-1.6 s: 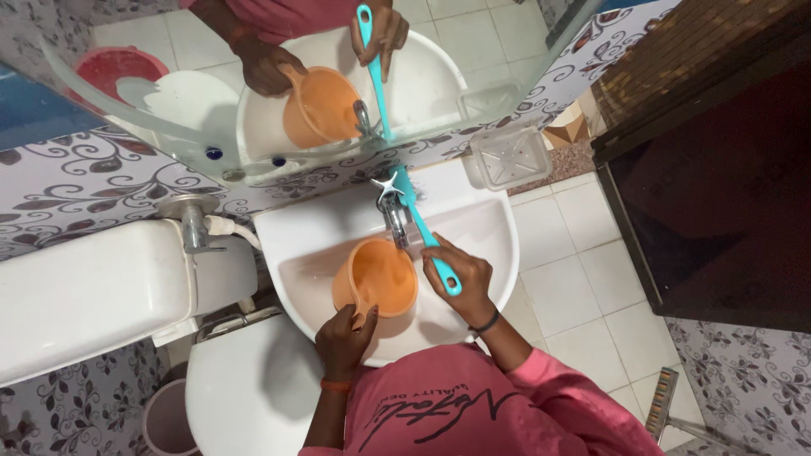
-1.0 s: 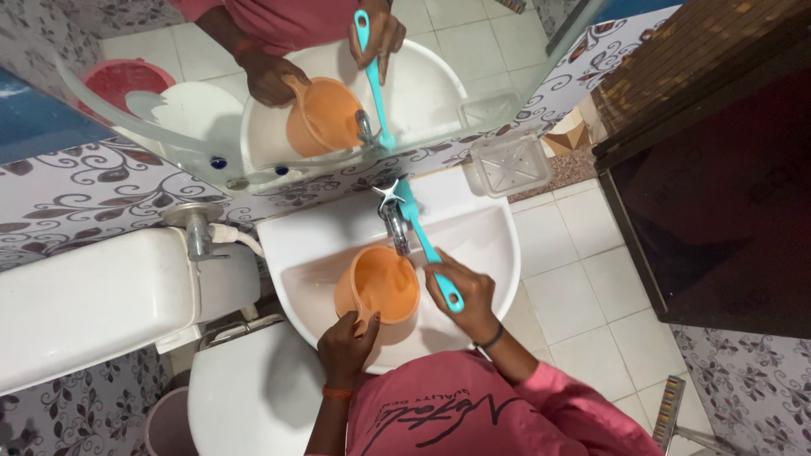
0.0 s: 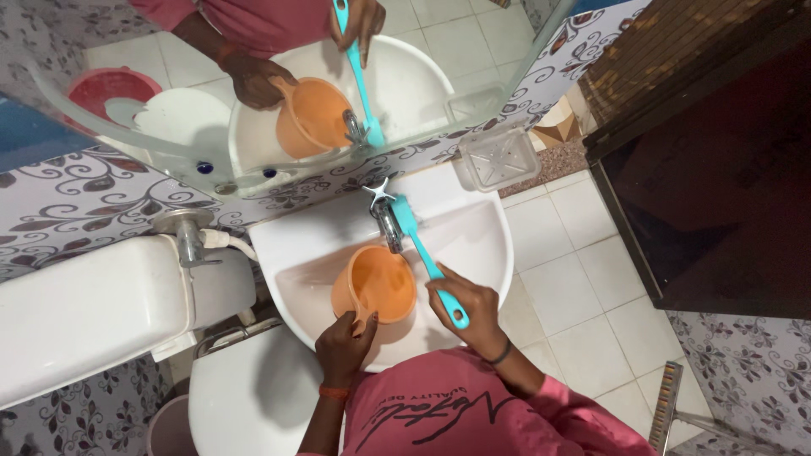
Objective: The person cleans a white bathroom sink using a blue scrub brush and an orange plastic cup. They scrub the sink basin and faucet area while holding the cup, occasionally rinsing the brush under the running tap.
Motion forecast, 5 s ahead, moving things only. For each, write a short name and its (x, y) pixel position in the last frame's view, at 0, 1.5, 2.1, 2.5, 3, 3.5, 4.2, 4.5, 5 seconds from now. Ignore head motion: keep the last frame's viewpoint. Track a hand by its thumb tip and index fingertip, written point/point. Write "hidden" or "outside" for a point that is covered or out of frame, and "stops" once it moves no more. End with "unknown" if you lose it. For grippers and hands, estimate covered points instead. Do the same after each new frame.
turquoise scrub brush: (428, 262) (442, 236) (425, 241) (444, 236) (433, 253) (441, 230) (480, 225) (466, 223) (439, 249)
right hand: (433, 291)/(431, 285) (439, 269)/(440, 266) (428, 268)/(432, 267) (440, 259)/(446, 260) (433, 277)/(441, 272) (443, 263)/(444, 261) (460, 250)/(472, 248) (457, 254)/(465, 250) (443, 273)/(446, 268)

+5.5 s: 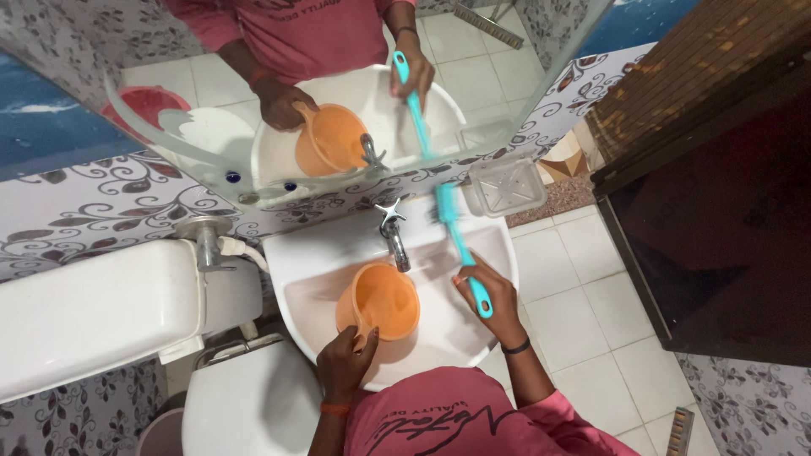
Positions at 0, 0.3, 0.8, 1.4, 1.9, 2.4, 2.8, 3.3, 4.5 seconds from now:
turquoise scrub brush: (464, 251) (455, 257) (452, 261) (468, 252) (436, 272) (467, 252) (441, 264) (450, 255) (468, 252)
right hand: (452, 284)/(458, 280) (450, 288)/(454, 281) (445, 298)/(452, 289) (451, 286)/(455, 279) (433, 318)/(439, 299) (447, 292)/(453, 277) (437, 308)/(444, 291) (437, 304)/(450, 284) (467, 265)/(473, 277)

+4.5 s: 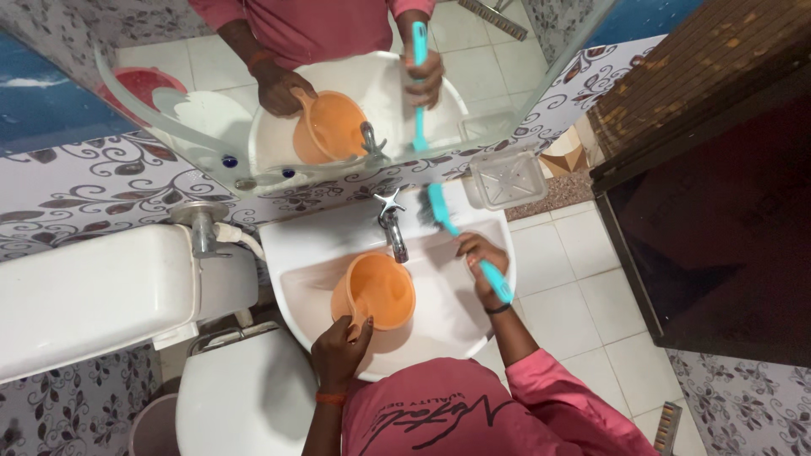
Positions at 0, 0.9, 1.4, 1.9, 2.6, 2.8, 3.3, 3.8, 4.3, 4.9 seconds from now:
turquoise scrub brush: (468, 243) (469, 235) (479, 229) (477, 237) (472, 239) (438, 255) (471, 238) (480, 239) (437, 259) (441, 253)
right hand: (466, 256)/(471, 269) (446, 245)/(466, 255) (456, 239)/(472, 251) (471, 250)/(479, 259) (442, 263)/(465, 268) (422, 280)/(440, 280) (466, 251)/(473, 258) (462, 249)/(474, 260) (425, 278)/(442, 284) (434, 274)/(446, 277)

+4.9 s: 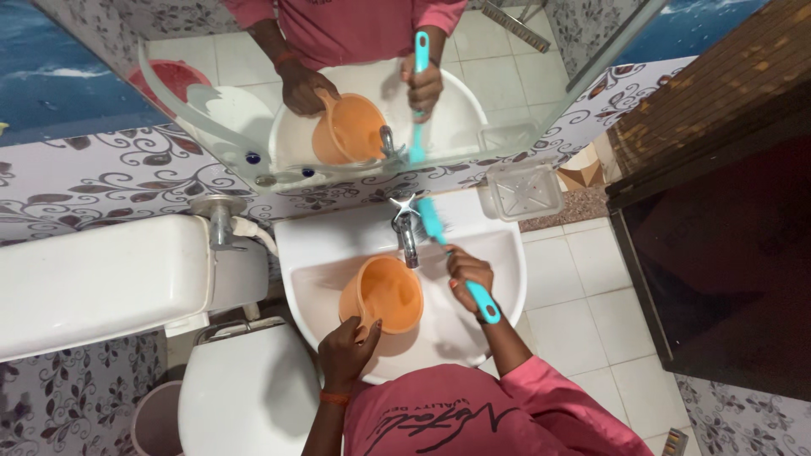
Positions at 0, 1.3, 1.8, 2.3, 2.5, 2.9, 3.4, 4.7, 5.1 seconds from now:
turquoise scrub brush: (455, 260) (482, 251) (445, 271) (445, 266) (459, 255) (460, 260) (489, 244) (507, 238) (447, 268)
right hand: (447, 280)/(458, 284) (464, 267)/(478, 276) (431, 292)/(449, 298) (428, 286)/(445, 291) (446, 270)/(460, 279) (445, 276)/(457, 283) (473, 260)/(485, 269) (489, 247)/(500, 260) (431, 285)/(448, 292)

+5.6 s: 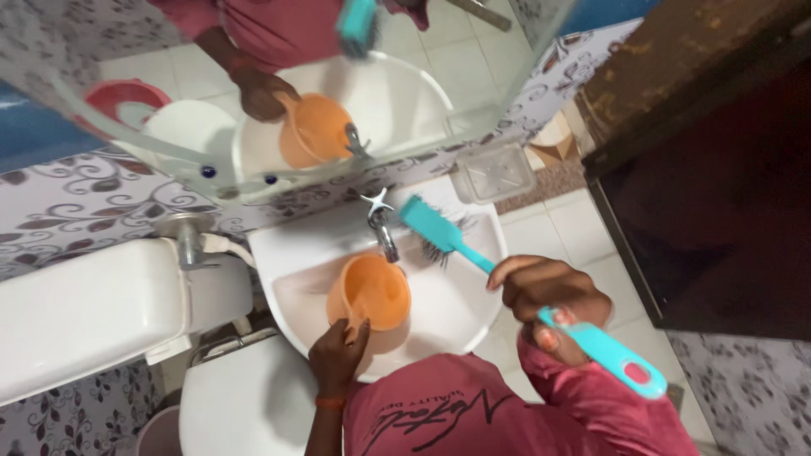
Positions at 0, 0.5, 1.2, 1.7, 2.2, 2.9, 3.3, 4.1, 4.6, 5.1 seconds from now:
turquoise scrub brush: (513, 285) (510, 340) (461, 333) (413, 306) (400, 309) (400, 309) (412, 306) (510, 271) (469, 225) (447, 238)
right hand: (548, 338)/(556, 307) (571, 428)/outside (464, 348)/(450, 340) (405, 312)/(411, 305) (414, 322)/(406, 316) (415, 326)/(409, 321) (428, 319)/(423, 310) (515, 266)/(514, 269) (451, 261)/(454, 256) (446, 253)/(447, 243)

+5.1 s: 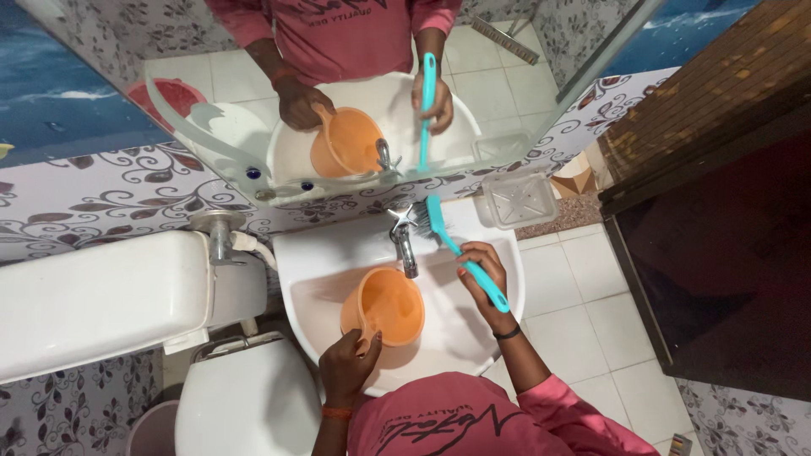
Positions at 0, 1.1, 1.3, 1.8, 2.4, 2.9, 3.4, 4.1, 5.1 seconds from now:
turquoise scrub brush: (461, 255) (467, 256) (490, 249) (495, 249) (487, 251) (448, 264) (439, 265) (441, 267) (485, 251)
right hand: (460, 269)/(461, 260) (463, 272)/(466, 264) (484, 263)/(486, 254) (488, 264)/(492, 258) (482, 268)/(484, 264) (447, 284)/(449, 279) (438, 285)/(440, 277) (437, 286)/(442, 279) (478, 261)/(480, 259)

